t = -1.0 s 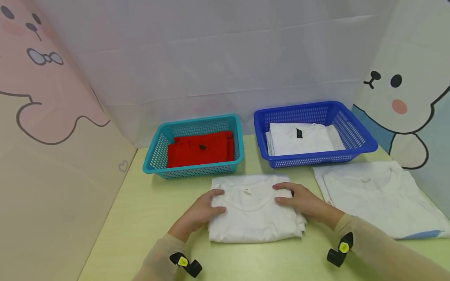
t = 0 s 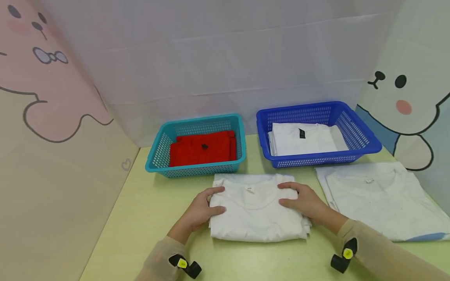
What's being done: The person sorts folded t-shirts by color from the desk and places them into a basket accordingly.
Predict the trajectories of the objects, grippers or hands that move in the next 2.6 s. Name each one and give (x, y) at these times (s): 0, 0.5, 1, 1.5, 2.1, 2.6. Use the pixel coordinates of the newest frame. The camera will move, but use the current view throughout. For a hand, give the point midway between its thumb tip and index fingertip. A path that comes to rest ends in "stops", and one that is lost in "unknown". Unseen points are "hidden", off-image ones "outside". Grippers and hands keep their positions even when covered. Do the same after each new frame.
plain white folded t-shirt: (258, 208) (268, 207) (279, 189) (289, 164) (301, 133) (308, 114)
left hand: (224, 198) (229, 197) (236, 180) (246, 156) (258, 125) (270, 107)
right hand: (278, 194) (290, 191) (306, 172) (317, 148) (326, 116) (329, 99)

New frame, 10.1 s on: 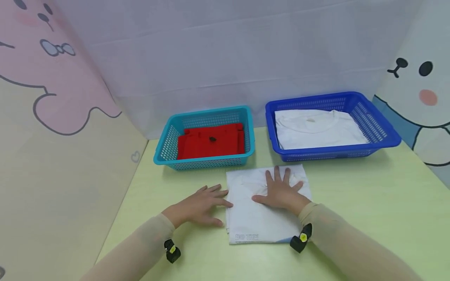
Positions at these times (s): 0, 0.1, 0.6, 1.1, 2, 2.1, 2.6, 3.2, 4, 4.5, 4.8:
white folded t-shirt with blue print: (271, 205) (269, 204) (270, 205) (270, 205) (271, 205) (270, 205) (270, 206) (275, 205) (291, 175) (307, 151) (315, 136)
left hand: (227, 215) (225, 216) (230, 198) (233, 188) (238, 196) (237, 195) (237, 194) (239, 193) (249, 165) (262, 140) (271, 125)
right hand: (260, 184) (258, 184) (275, 181) (298, 180) (289, 189) (288, 189) (288, 190) (297, 188) (319, 158) (334, 132) (342, 117)

